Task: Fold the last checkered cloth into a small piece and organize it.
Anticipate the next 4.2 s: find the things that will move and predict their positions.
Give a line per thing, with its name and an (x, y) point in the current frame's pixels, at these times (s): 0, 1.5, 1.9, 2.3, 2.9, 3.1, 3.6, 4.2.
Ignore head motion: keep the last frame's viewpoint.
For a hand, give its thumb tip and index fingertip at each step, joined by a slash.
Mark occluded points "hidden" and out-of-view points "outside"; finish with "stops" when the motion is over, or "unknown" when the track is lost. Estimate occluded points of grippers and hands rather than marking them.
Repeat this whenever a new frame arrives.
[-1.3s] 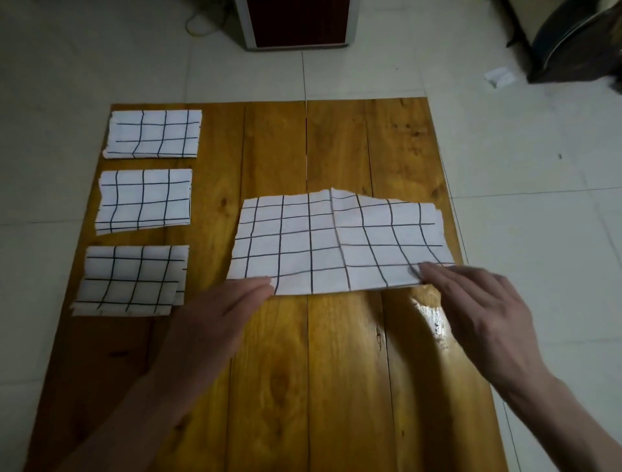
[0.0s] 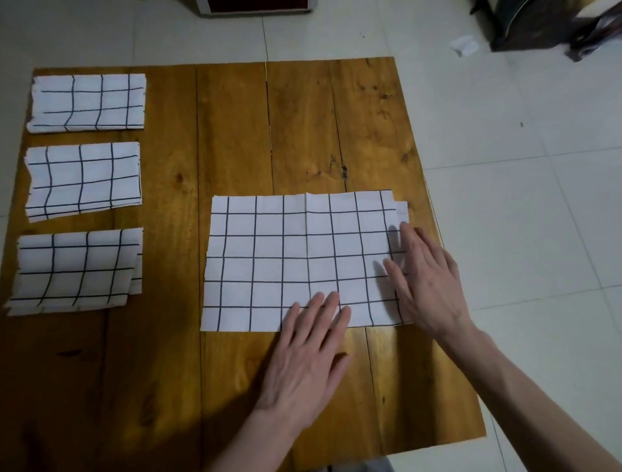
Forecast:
white checkered cloth: (306, 261) (325, 265) stops
left hand: (347, 349)/(341, 307) (305, 307)/(293, 271) (294, 310)/(280, 269) (288, 317)/(251, 270) (274, 320)/(243, 269) (319, 308)/(314, 264) (335, 312)/(321, 267) (333, 313)/(319, 268)
right hand: (391, 260)/(405, 226) (343, 309)/(352, 264) (324, 314)/(338, 269) (363, 308)/(390, 264) (365, 307)/(394, 263) (364, 306)/(393, 262) (389, 305)/(433, 286) (392, 298)/(412, 293)

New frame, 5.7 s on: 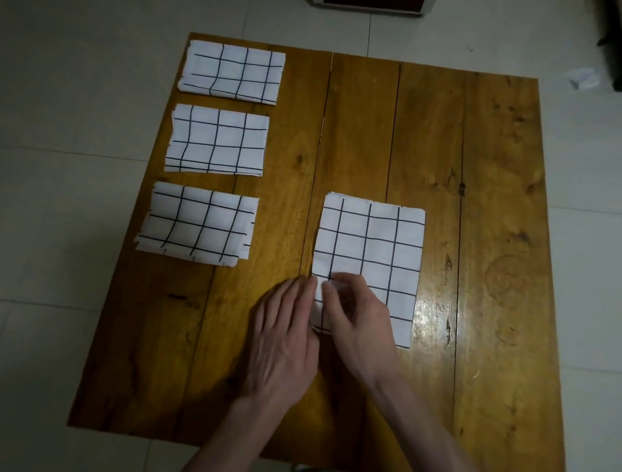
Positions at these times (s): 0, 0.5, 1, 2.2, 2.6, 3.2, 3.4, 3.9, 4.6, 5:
white checkered cloth: (369, 268) (366, 265) (389, 257) (383, 262) (383, 261) (385, 263) (385, 262) (399, 266) (375, 262) (371, 259)
left hand: (306, 325)/(310, 280) (317, 318)/(317, 284) (363, 335)/(355, 299) (357, 354)/(332, 299) (358, 350)/(332, 300) (397, 338)/(385, 289) (399, 339)/(386, 290) (415, 348)/(404, 299) (345, 329)/(333, 288) (338, 332)/(340, 293)
right hand: (325, 283)/(330, 275) (392, 273)/(380, 252) (400, 302)/(412, 271) (423, 345)/(445, 299) (426, 337)/(440, 296) (437, 292)/(465, 286) (433, 289)/(452, 289) (438, 302)/(442, 277) (369, 311)/(366, 278) (345, 315)/(354, 275)

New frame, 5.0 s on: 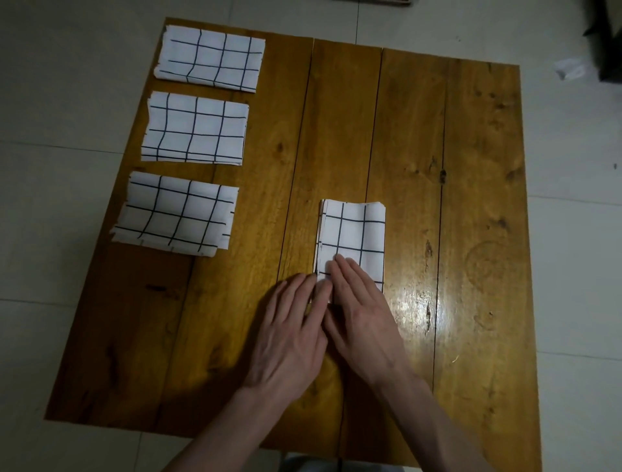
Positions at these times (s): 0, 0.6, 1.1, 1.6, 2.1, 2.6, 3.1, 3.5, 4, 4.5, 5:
white checkered cloth: (351, 247) (346, 253) (350, 248) (345, 246) (347, 246) (345, 248) (349, 247) (349, 244) (352, 261) (353, 264) (361, 290)
left hand: (318, 320)/(321, 282) (317, 318)/(307, 284) (337, 336)/(330, 289) (326, 324)/(317, 283) (327, 328)/(315, 283) (316, 329)/(300, 284) (318, 294)/(291, 260) (346, 290)/(331, 258) (339, 279)/(336, 255) (338, 276)/(306, 247) (293, 270)/(306, 275)
right hand: (325, 303)/(334, 263) (376, 270)/(363, 241) (358, 302)/(369, 262) (335, 335)/(336, 289) (348, 325)/(355, 277) (379, 305)/(392, 266) (376, 317)/(381, 285) (364, 261)/(366, 226) (362, 249)/(383, 235) (372, 256)/(364, 248) (405, 264)/(393, 277)

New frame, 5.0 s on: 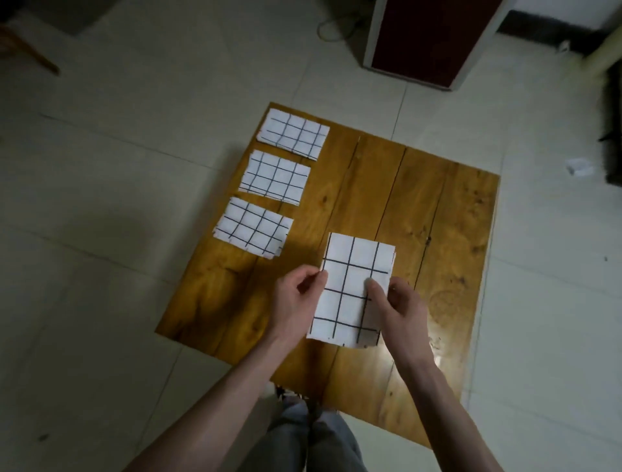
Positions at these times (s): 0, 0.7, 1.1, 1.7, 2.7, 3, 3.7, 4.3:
white checkered cloth: (352, 290) (131, 345) outside outside outside outside outside (140, 236)
left hand: (324, 275)/(329, 279) (52, 328)/(60, 325) outside outside outside outside (28, 100)/(39, 91) (167, 202)/(175, 203)
right hand: (372, 282)/(367, 287) (158, 302)/(165, 299) outside outside outside outside outside (129, 265)/(125, 264)

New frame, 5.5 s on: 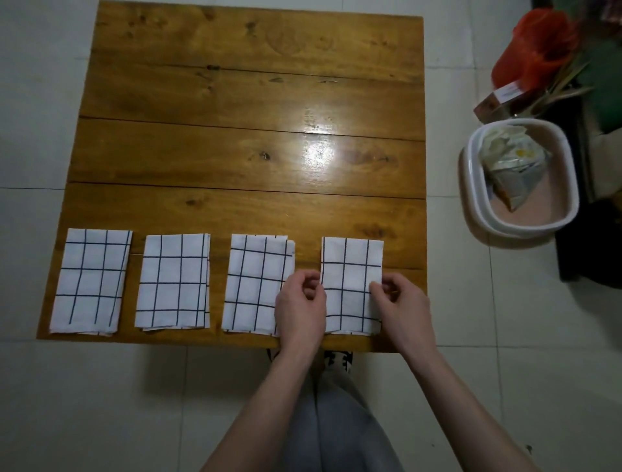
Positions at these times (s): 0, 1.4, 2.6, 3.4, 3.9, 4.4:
white checkered cloth: (351, 285) (353, 286) (365, 289) stops
white checkered cloth: (258, 284) (258, 284) (258, 284) (253, 285) (251, 286) (280, 299)
left hand: (318, 282)/(317, 271) (339, 296)/(339, 262) (357, 298)/(355, 265) (249, 291)/(245, 261) (254, 298)/(248, 268) (276, 311)/(273, 278)
right hand: (374, 282)/(374, 277) (352, 301)/(363, 265) (368, 302)/(377, 267) (272, 306)/(280, 271) (265, 303)/(272, 268) (287, 311)/(294, 281)

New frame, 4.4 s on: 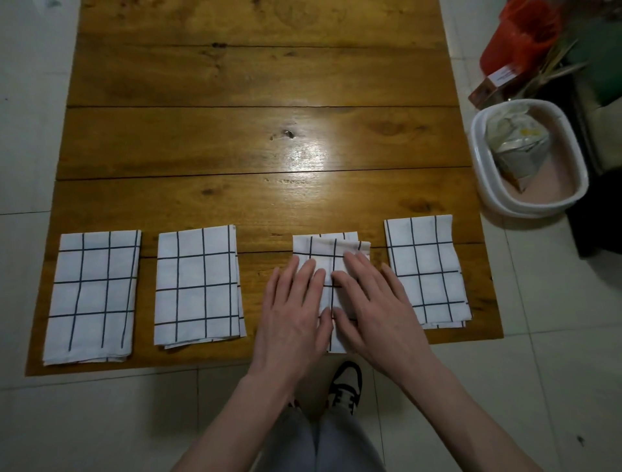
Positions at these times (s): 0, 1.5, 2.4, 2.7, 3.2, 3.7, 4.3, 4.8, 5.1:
white checkered cloth: (199, 285) (198, 282) (222, 290) (225, 285) (234, 288) (227, 288) stops
white checkered cloth: (93, 296) (93, 296) (93, 296) (93, 296) (93, 296) (93, 296) (101, 292) (127, 293) (137, 294)
left hand: (324, 307)/(315, 269) (218, 292)/(204, 259) (225, 310)/(215, 274) (230, 303)/(218, 268) (239, 303)/(227, 268) (216, 300)/(209, 266) (105, 317)/(89, 285) (107, 318)/(105, 285) (119, 320)/(118, 287)
right hand: (338, 306)/(339, 271) (251, 307)/(250, 267) (237, 314)/(245, 273) (245, 306)/(249, 265) (255, 308)/(257, 266) (246, 306)/(251, 262) (95, 319)/(101, 279) (130, 317)/(133, 283) (139, 322)/(147, 286)

